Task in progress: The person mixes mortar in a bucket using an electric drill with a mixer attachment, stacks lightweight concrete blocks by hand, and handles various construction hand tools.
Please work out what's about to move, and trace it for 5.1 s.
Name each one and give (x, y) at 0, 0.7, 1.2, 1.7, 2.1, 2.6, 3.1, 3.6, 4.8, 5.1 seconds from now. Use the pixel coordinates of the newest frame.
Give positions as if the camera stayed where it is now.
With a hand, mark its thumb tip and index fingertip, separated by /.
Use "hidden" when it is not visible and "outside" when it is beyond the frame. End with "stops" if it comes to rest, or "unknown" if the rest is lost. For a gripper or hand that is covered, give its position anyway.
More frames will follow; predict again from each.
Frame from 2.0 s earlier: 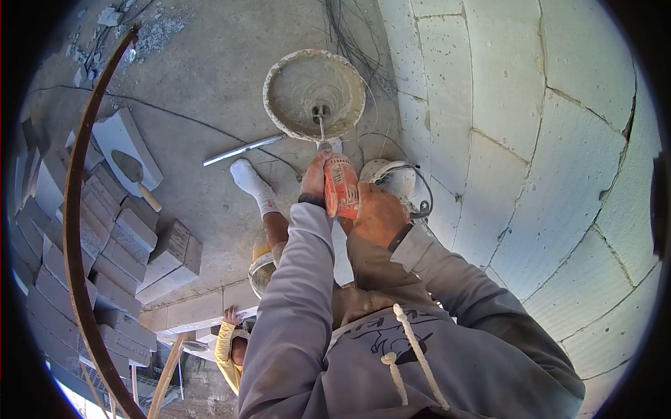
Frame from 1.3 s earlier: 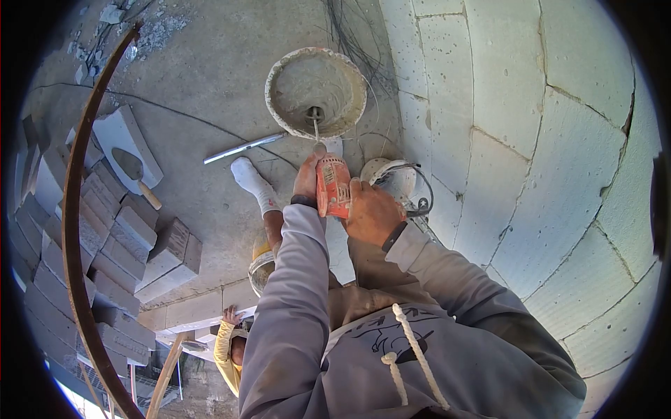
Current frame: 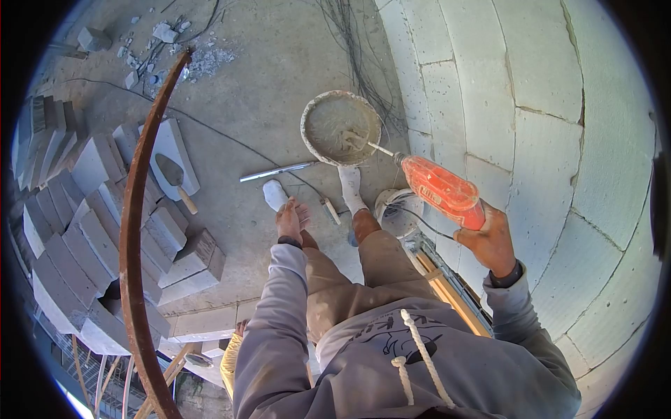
orange electric drill with mixer attachment: (440, 191) (403, 190) (410, 204) (422, 213) (426, 222) (418, 218) (429, 223) (460, 280) (435, 288) (433, 267)
left hand: (291, 198)/(299, 200) (260, 214)/(267, 214) (240, 210)/(246, 209) (245, 206)/(249, 207) (255, 207)/(258, 207) (252, 221)/(255, 218) (259, 211)/(259, 211) (284, 194)/(279, 194) (309, 207)/(302, 207) (310, 202)/(300, 202)
right hand: (462, 231)/(463, 208) (402, 224)/(400, 215) (398, 233)/(399, 231) (405, 239)/(406, 237) (412, 245)/(412, 245) (403, 240)/(402, 243) (416, 244)/(415, 247) (445, 303)/(440, 301) (433, 302)/(435, 298) (439, 281)/(440, 276)

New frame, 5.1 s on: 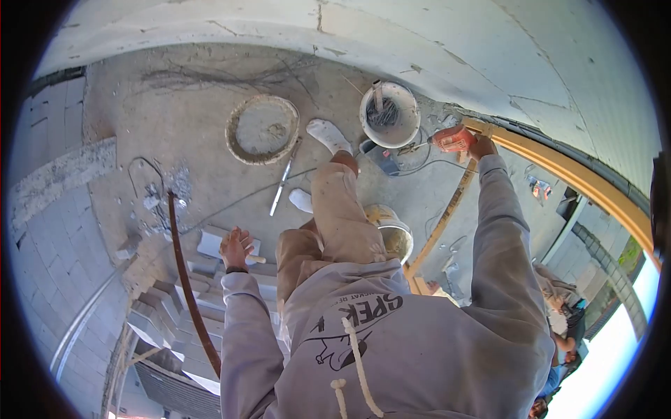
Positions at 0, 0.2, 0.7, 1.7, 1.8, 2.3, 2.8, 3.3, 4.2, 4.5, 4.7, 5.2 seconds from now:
orange electric drill with mixer attachment: (452, 139) (461, 120) (468, 114) hidden hidden hidden hidden hidden hidden hidden hidden hidden
mortar-crusted mixing bucket: (262, 129) (262, 129) (262, 129) (262, 129) (262, 129) (253, 137) (248, 136) (232, 127) (103, 132) (80, 177) (73, 225) (100, 320)
wooden-handled masonry trowel: (250, 258) (250, 258) (250, 258) (250, 258) (250, 258) (241, 253) (254, 242) (138, 224) (133, 330) (128, 344) (134, 343) (153, 364)
left hand: (235, 228)/(240, 230) (261, 224)/(266, 226) (264, 229)/(270, 230) (296, 257)/(302, 261) (285, 255)/(289, 263) (259, 257)/(258, 269) (263, 245)/(266, 245) (159, 249)/(167, 251) (127, 321)/(129, 318) (121, 334)/(124, 332) (127, 333)/(129, 331) (146, 357)/(148, 355)
right hand: (471, 149)/(471, 141) (472, 121)/(476, 113) (460, 108)/(466, 94) (259, 120)/(267, 120) (258, 116)/(265, 116) (248, 136)/(251, 138) (232, 134)/(238, 137) (199, 105)/(207, 112) (82, 127)/(82, 129) (63, 184)/(65, 184) (58, 235)/(60, 234) (87, 327)/(87, 326)

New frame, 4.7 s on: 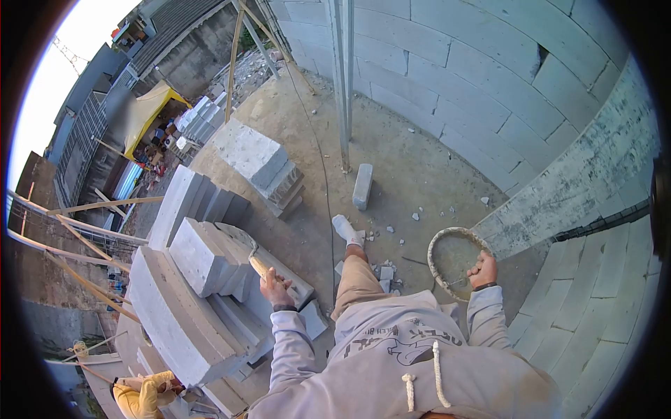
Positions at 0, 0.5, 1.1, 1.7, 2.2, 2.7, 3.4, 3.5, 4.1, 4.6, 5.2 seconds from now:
mortar-crusted mixing bucket: (461, 264) (323, 140) (255, 88) (264, 96) (257, 96) (261, 108) stops
wooden-handled masonry trowel: (247, 246) (196, 165) (200, 201) (203, 176) (200, 179) (197, 146) (215, 116) (216, 115) (266, 92) (264, 97) (273, 102)
left hand: (271, 268)/(273, 269) (213, 184)/(215, 188) (221, 198)/(224, 203) (216, 166)/(215, 174) (207, 160)/(207, 167) (196, 128)/(193, 134) (211, 103)/(210, 108) (213, 101)/(212, 107) (228, 96)/(229, 101) (218, 132)/(212, 139) (219, 130)/(211, 139)
right hand: (484, 251)/(480, 256) (328, 98)/(329, 103) (232, 51)/(236, 56) (249, 69)/(252, 72) (239, 72)/(243, 75) (253, 94)/(256, 95) (237, 110)/(245, 113) (231, 104)/(237, 109) (261, 83)/(264, 80) (260, 90)/(262, 89) (262, 99)/(264, 99)

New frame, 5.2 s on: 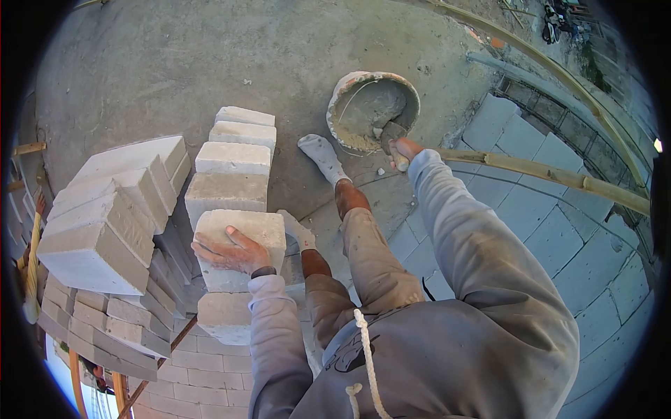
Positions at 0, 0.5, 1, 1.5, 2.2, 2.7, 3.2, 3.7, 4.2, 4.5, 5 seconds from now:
wooden-handled masonry trowel: (392, 138) (403, 115) (366, 135) (348, 129) (405, 107) (386, 123) (411, 120) (370, 124) (383, 126) (372, 135) (369, 190)
right hand: (391, 142)/(390, 149) (423, 131)/(424, 129) (387, 150)/(392, 153) (356, 136)/(356, 141) (410, 127)/(415, 121) (399, 153)/(401, 146) (416, 134)/(421, 128) (376, 147)/(383, 144) (390, 154)/(396, 141) (373, 173)/(384, 158) (429, 184)/(432, 175)

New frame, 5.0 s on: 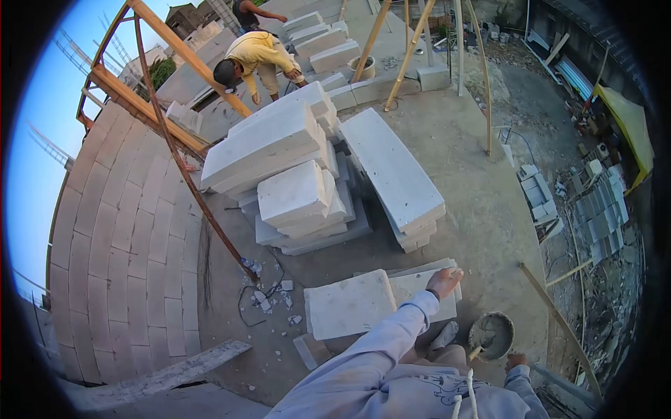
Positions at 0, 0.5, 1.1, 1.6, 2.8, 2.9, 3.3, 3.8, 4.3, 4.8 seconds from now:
left hand: (462, 274)/(454, 275) (353, 308)/(349, 294) (333, 355)/(328, 359) (275, 335)/(281, 339) (195, 292)/(197, 295) (198, 293)/(200, 296) (169, 281)/(169, 284) (169, 214)/(172, 214) (178, 172)/(180, 174) (190, 151)/(192, 153)
right hand: (507, 358)/(507, 359) (475, 333)/(478, 338) (445, 282)/(448, 284) (322, 310)/(334, 300) (221, 256)/(229, 255) (224, 263)/(233, 261) (189, 250)/(195, 251) (185, 190)/(191, 192) (193, 162)/(196, 164) (213, 144)/(216, 146)

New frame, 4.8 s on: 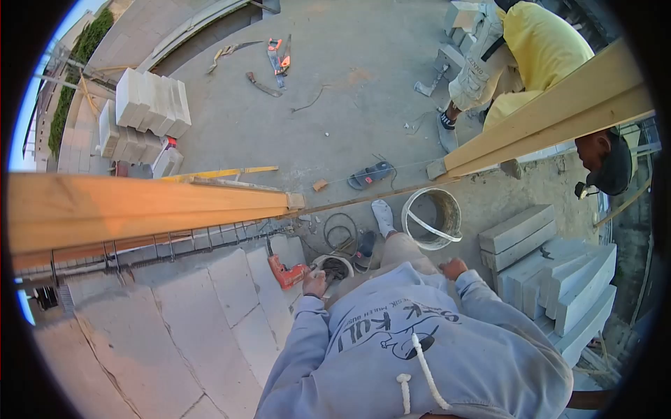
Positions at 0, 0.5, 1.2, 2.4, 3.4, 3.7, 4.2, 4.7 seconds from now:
left hand: (323, 264)/(326, 266) (302, 104)/(309, 106) (235, 66)/(237, 69) (203, 105)/(207, 109) (140, 195)/(142, 195) (128, 204)/(129, 203) (122, 243)/(124, 243) (117, 238)/(119, 238)
right hand: (439, 264)/(444, 268) (416, 171)/(421, 173) (353, 66)/(356, 71) (283, 41)/(291, 39) (136, 126)/(142, 121) (108, 166)/(112, 166) (92, 210)/(95, 208) (94, 210)/(97, 207)

